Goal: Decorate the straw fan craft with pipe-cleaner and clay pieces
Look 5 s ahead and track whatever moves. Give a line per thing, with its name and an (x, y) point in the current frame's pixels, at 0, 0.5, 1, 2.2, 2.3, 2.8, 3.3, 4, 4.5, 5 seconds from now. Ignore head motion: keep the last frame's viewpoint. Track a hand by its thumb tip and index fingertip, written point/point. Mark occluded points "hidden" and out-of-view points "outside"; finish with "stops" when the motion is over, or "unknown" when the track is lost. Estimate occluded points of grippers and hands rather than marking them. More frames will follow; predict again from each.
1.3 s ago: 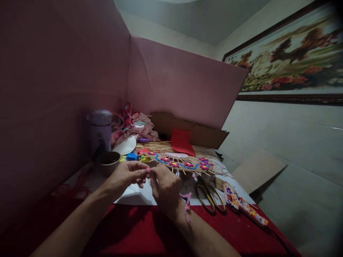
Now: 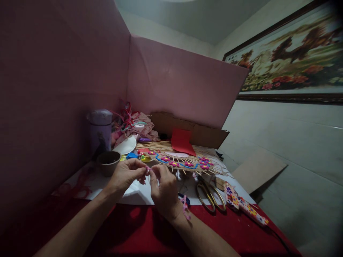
left hand: (151, 169)/(148, 170) (151, 169)/(150, 169) (152, 169)/(150, 171) (148, 173)/(145, 175) (147, 174)/(145, 176) (150, 168)/(149, 166) (146, 178)/(145, 180) (153, 175)/(153, 170) (151, 174)/(147, 175) (153, 170)/(151, 172)
right hand: (152, 172)/(150, 172) (153, 174)/(148, 174) (152, 172)/(150, 175) (150, 174)/(148, 180) (149, 176)/(146, 180) (151, 170)/(150, 175) (151, 178)/(147, 180) (149, 170)/(152, 176) (149, 175)/(147, 177) (151, 170)/(150, 176)

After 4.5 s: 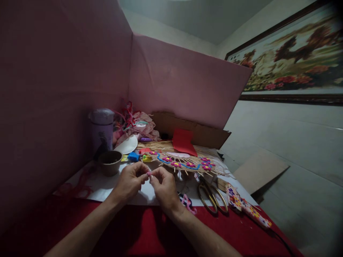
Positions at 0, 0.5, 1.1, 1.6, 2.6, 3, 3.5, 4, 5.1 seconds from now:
long pink pipe cleaner: (186, 202) (187, 201) (185, 199) (151, 175) (151, 170) (152, 172) (152, 172) (151, 171) (151, 174)
left hand: (153, 174)/(149, 176) (155, 171)/(152, 172) (148, 170)/(146, 172) (155, 178)/(150, 180) (154, 169)/(153, 168) (153, 168)/(155, 168) (155, 172)/(153, 172) (153, 168)/(150, 173) (155, 175)/(152, 175)

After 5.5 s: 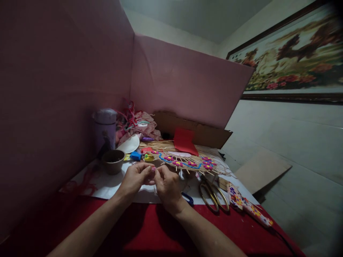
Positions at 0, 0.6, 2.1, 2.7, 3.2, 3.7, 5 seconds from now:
long pink pipe cleaner: (154, 171) (154, 172) (160, 187) (161, 187) (161, 188) (152, 170) (162, 183)
left hand: (158, 167)/(157, 169) (155, 171)/(155, 176) (157, 167)/(155, 172) (156, 169)/(154, 173) (157, 169)/(154, 174) (152, 162)/(151, 167) (153, 167)/(151, 164)
right hand: (157, 171)/(155, 177) (154, 172)/(153, 177) (156, 169)/(156, 175) (156, 170)/(155, 175) (156, 170)/(156, 176) (153, 182)/(147, 171) unknown

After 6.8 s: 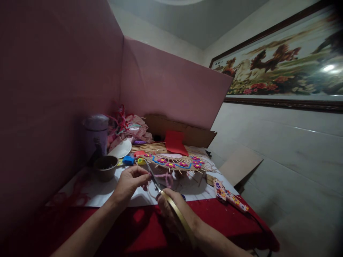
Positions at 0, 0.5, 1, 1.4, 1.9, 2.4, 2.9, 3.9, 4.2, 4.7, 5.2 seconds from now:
long pink pipe cleaner: (167, 178) (167, 191) stops
small pink pipe-cleaner flower: (150, 175) (150, 175) (150, 175) (145, 167) (150, 170) (155, 175) (160, 180) (161, 182) stops
gold-handled scissors: (167, 199) (165, 200) (177, 205) (185, 209) (209, 200) (197, 184) (206, 196) stops
left hand: (154, 175)/(149, 177) (153, 174)/(149, 177) (152, 175)/(149, 177) (147, 168)/(146, 164) (152, 172)/(151, 169) (154, 178)/(153, 173) (155, 184)/(162, 183) (162, 183)/(162, 183) (160, 181)/(160, 185) (161, 183)/(157, 187) (161, 183)/(158, 187)

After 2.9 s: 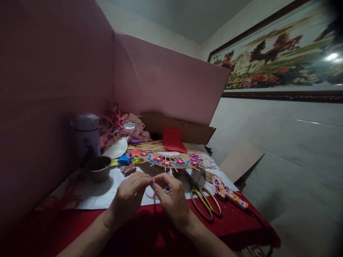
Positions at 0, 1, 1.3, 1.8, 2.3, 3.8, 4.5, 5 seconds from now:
small pink pipe-cleaner flower: (153, 180) (154, 182) (154, 182) (152, 183) (153, 183) (153, 179) (152, 178) (149, 175)
left hand: (148, 184)/(155, 183) (155, 182)/(155, 183) (154, 181)/(154, 185) (154, 183)/(151, 187) (155, 183)/(152, 187) (155, 181)/(155, 182) (152, 179)/(151, 174) (151, 177)/(150, 176)
right hand: (152, 184)/(151, 184) (157, 182)/(155, 189) (154, 182)/(154, 190) (153, 184)/(153, 192) (154, 185)/(153, 192) (154, 181)/(154, 188) (184, 193)/(178, 194) (229, 194)/(224, 186)

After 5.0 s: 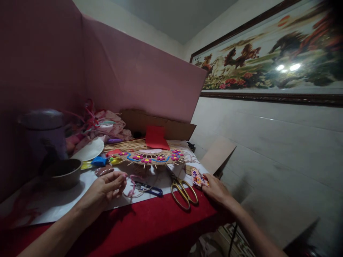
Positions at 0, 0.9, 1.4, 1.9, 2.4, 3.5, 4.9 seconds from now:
small pink pipe-cleaner flower: (125, 175) (126, 176) (146, 171) (156, 180) (156, 179) (159, 183) (159, 184)
floral-patterned glue gun: (201, 180) (212, 169) (226, 157) (215, 159) (184, 185) (180, 186) (181, 187)
left hand: (127, 177)/(127, 176) (129, 179)/(127, 179) (150, 173)/(147, 174) (159, 180)/(157, 180) (159, 180)/(157, 179) (159, 181)/(159, 182) (160, 182)/(160, 184)
right hand: (205, 185)/(202, 178) (210, 173)/(209, 175) (219, 157)/(216, 159) (209, 161)/(207, 165) (179, 193)/(176, 188) (174, 195)/(172, 186) (174, 196)/(171, 189)

